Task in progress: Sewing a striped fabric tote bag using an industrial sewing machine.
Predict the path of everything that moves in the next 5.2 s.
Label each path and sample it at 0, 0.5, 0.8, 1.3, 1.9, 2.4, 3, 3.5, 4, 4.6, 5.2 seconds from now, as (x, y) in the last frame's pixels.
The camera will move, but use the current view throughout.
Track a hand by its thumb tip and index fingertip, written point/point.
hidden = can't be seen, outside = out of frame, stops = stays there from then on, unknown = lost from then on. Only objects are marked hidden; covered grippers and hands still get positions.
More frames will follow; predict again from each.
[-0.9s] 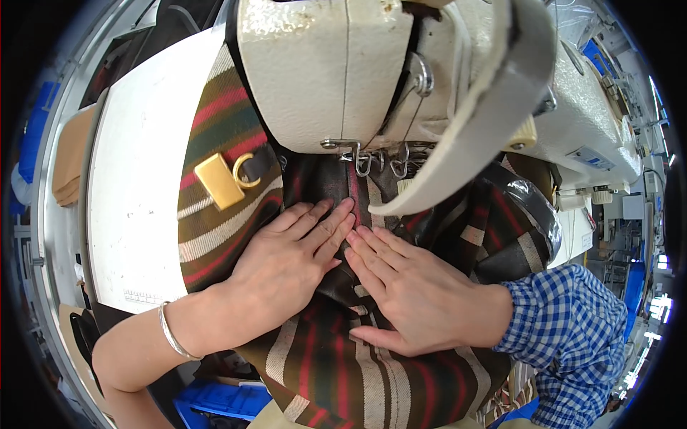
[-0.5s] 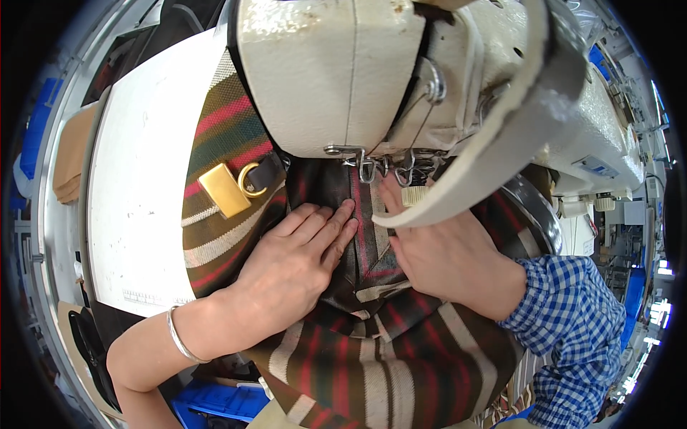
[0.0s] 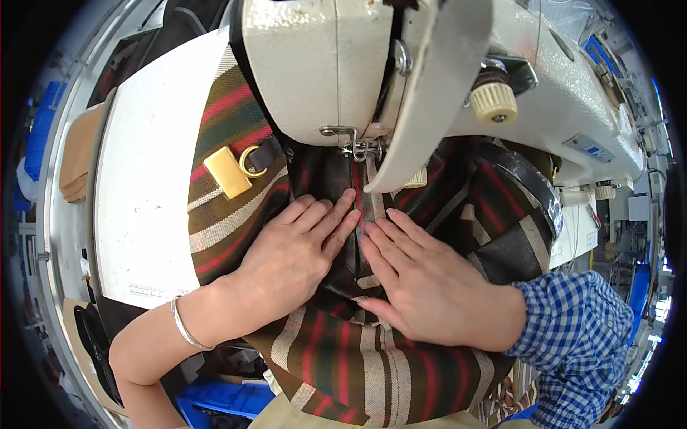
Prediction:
striped fabric tote bag: (354, 281) (346, 282) (344, 282) (347, 261) (350, 246) (363, 232) (359, 266) (358, 261) (365, 251) (352, 261) (364, 244)
left hand: (320, 256)/(347, 210) (325, 259)/(347, 213) (326, 258)/(343, 212) (320, 243)/(338, 194) (318, 224)/(338, 178) (338, 212)/(347, 173) (323, 363)/(310, 319) (313, 279)/(341, 254) (315, 275)/(354, 241) (295, 281)/(313, 255) (308, 287)/(343, 256)
right hand: (370, 303)/(371, 241) (363, 311)/(364, 250) (365, 312)/(364, 249) (369, 295)/(365, 233) (385, 260)/(363, 215) (411, 184)/(405, 139) (396, 346)/(406, 338) (400, 265)/(394, 237) (406, 252)/(405, 242) (402, 247)/(391, 224) (385, 253)/(382, 209)

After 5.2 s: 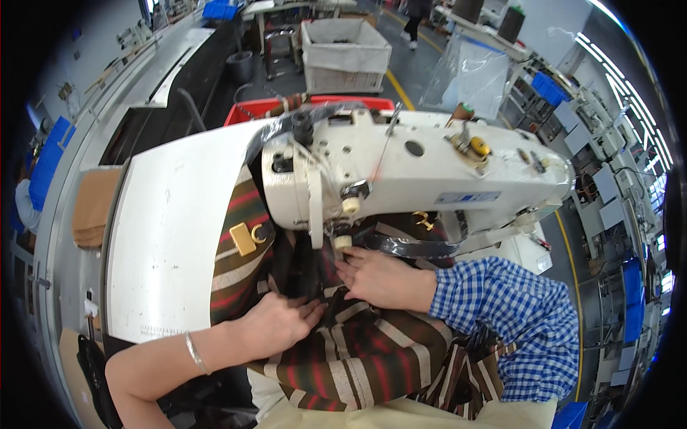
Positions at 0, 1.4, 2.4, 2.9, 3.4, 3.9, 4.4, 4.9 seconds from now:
striped fabric tote bag: (333, 295) (314, 315) (318, 310) (316, 310) (315, 301) (315, 293) (313, 283) (330, 284)
left hand: (294, 326)/(318, 303) (310, 271)/(316, 270) (301, 301)/(316, 268) (298, 300)/(311, 270) (298, 292)/(307, 263) (296, 283)/(305, 255) (294, 277)/(303, 251) (329, 310)/(317, 268)
right hand: (350, 302)/(345, 271) (340, 296)/(339, 287) (323, 335)/(330, 281) (322, 337)/(330, 286) (321, 326)/(329, 277) (322, 312)/(329, 269) (327, 298)/(329, 266) (347, 314)/(339, 277)

